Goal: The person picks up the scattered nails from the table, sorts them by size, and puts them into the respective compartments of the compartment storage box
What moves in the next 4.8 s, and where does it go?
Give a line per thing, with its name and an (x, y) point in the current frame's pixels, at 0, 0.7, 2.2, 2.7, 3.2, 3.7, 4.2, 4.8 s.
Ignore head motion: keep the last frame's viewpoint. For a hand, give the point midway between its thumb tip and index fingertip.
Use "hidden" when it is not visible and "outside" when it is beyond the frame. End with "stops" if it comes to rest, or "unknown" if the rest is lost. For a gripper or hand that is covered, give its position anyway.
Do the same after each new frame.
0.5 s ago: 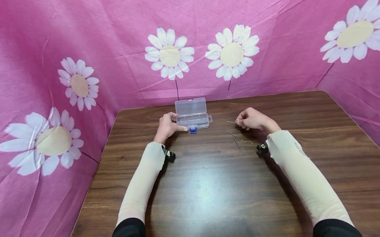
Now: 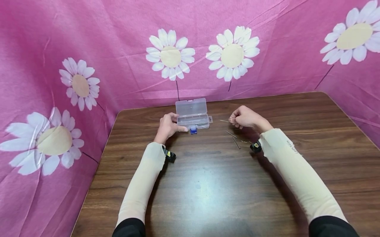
long silver nail: (226, 121) (209, 120) hidden hidden hidden hidden hidden hidden
long silver nail: (232, 134) (232, 134) (232, 134) (232, 134) (232, 134) (232, 134) (232, 131) (221, 124)
right hand: (236, 122) (220, 121) (219, 124) (231, 130) (238, 136) (241, 140) (243, 134) (233, 124)

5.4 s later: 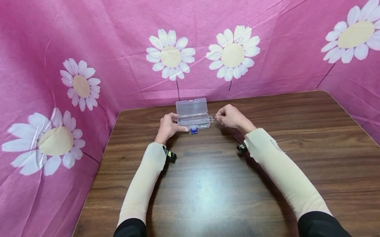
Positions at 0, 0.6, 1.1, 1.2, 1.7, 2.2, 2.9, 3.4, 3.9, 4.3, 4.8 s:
long silver nail: (211, 119) (200, 115) (196, 116) (196, 117) hidden hidden hidden hidden hidden hidden hidden
long silver nail: (239, 141) (239, 141) (239, 141) (239, 141) (239, 141) (239, 141) (239, 141) (239, 141) (239, 142) (236, 137) (224, 126)
right hand: (221, 119) (209, 115) (206, 114) (206, 112) (212, 114) (223, 121) (237, 135) (246, 143) (250, 146) (248, 141) (237, 126)

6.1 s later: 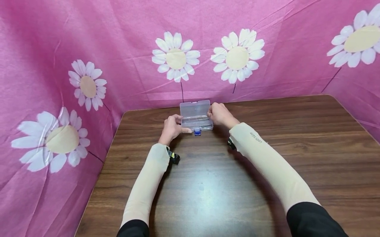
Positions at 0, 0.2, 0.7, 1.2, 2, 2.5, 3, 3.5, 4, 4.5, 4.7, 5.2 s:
short silver nail: hidden hidden hidden hidden (245, 135) (245, 135) (238, 127) (226, 123) (214, 122) (204, 121) (200, 120) (193, 121)
right hand: (216, 116) (215, 116) (217, 115) (226, 120) (244, 130) (251, 134) (247, 128) (234, 123) (222, 122) (209, 122) (205, 122) (198, 123)

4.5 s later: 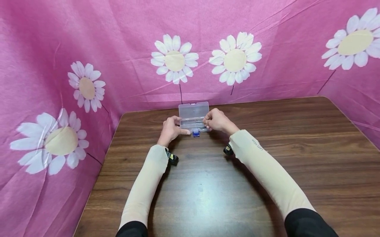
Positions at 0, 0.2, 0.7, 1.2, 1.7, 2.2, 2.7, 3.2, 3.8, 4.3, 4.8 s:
short silver nail: (202, 122) (199, 122) (191, 122) hidden hidden hidden hidden hidden hidden hidden hidden
right hand: (208, 123) (204, 123) (197, 124) (202, 122) (217, 125) (233, 130) (246, 141) (257, 147) (260, 149) stops

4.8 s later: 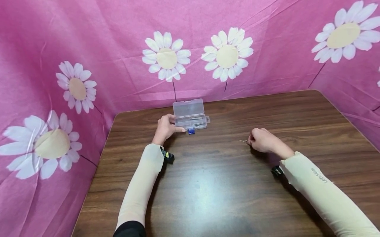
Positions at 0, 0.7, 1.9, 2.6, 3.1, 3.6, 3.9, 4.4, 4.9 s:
short silver nail: (247, 142) (228, 124) (190, 118) (184, 121) hidden hidden hidden hidden hidden
right hand: (256, 144) (236, 125) (196, 119) (188, 121) (198, 120) (212, 123) (221, 126) (233, 132) (242, 140)

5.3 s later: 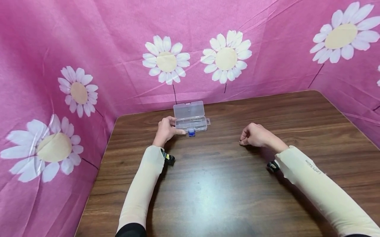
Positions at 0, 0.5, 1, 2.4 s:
short silver nail: (241, 144) (241, 143) (237, 132) (193, 123)
right hand: (246, 144) (253, 143) (245, 132) (198, 123)

